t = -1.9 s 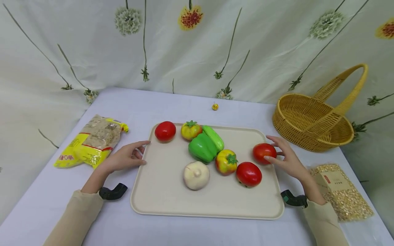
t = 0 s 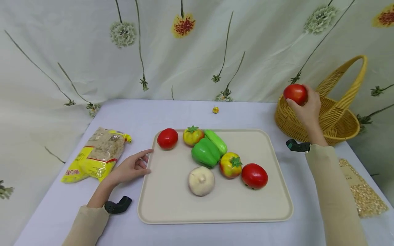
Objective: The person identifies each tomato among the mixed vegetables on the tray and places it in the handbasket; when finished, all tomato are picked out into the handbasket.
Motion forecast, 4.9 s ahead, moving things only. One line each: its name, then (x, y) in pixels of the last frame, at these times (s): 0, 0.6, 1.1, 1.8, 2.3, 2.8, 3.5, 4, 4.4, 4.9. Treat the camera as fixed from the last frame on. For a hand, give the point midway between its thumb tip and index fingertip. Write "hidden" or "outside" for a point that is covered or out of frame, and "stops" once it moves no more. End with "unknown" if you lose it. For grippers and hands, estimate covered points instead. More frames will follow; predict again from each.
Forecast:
red tomato with a yellow patch: (295, 94) (316, 109) (316, 122) stops
red tomato: (254, 176) (254, 176) (254, 176) (254, 176) (254, 176) (254, 176) (252, 179) (254, 183) (259, 172) (285, 142)
wicker handbasket: (317, 120) (327, 124) (330, 126) stops
right hand: (287, 91) (309, 105) (310, 117) (311, 116) (298, 118) (261, 148) (244, 174) (242, 183) (250, 173) (277, 143)

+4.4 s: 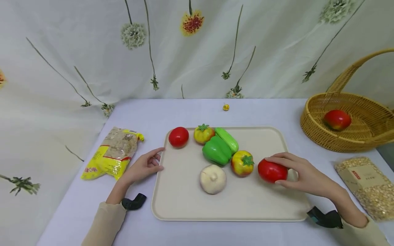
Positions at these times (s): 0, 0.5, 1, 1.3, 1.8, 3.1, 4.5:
red tomato: (272, 170) (299, 139) (324, 118) (333, 112) (330, 120) stops
right hand: (263, 171) (291, 140) (315, 116) (326, 109) (321, 116) (334, 110) (260, 142)

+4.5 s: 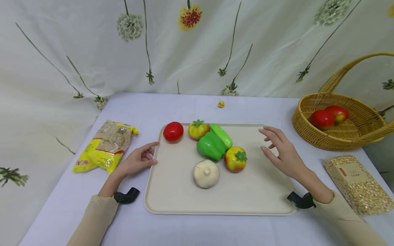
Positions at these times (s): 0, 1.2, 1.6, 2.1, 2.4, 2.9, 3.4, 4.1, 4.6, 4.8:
yellow-red tomato with a green stem: (236, 159) (237, 160) (247, 151) (274, 134) (293, 125) (317, 117) (321, 120) stops
right hand: (253, 139) (225, 163) (237, 155) (264, 136) (282, 126) (307, 116) (313, 115) stops

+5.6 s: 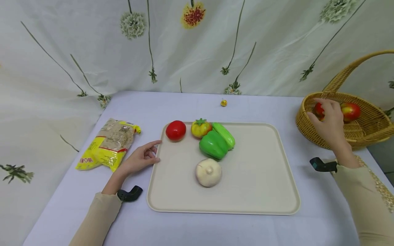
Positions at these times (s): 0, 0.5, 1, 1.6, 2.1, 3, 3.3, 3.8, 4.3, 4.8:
yellow-red tomato with a green stem: (201, 128) (201, 128) (201, 128) (201, 129) (199, 130) (217, 117) (239, 112) (281, 106) (321, 103) (324, 111)
right hand: (303, 106) (260, 106) (224, 110) (195, 122) (190, 127) (209, 116) (232, 110) (274, 104) (317, 97) (317, 105)

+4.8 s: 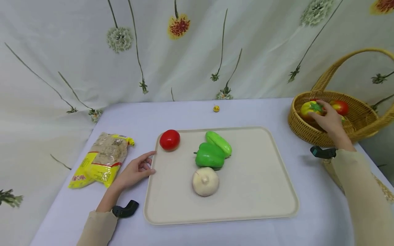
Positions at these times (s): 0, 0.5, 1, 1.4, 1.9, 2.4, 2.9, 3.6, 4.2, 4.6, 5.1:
red tomato: (170, 140) (170, 140) (170, 140) (170, 140) (170, 140) (170, 140) (170, 140) (168, 140) (173, 128) (197, 116) (248, 113)
right hand: (306, 105) (306, 108) (303, 109) (304, 103) (274, 96) (211, 103) (168, 120) (157, 140) (163, 128) (188, 116) (240, 112)

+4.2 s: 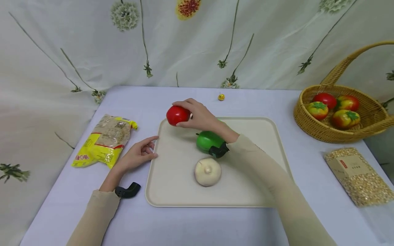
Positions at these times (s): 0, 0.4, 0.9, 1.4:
red tomato: (178, 115) (203, 105) (256, 104) (317, 107)
right hand: (168, 115) (194, 105) (247, 103) (305, 104)

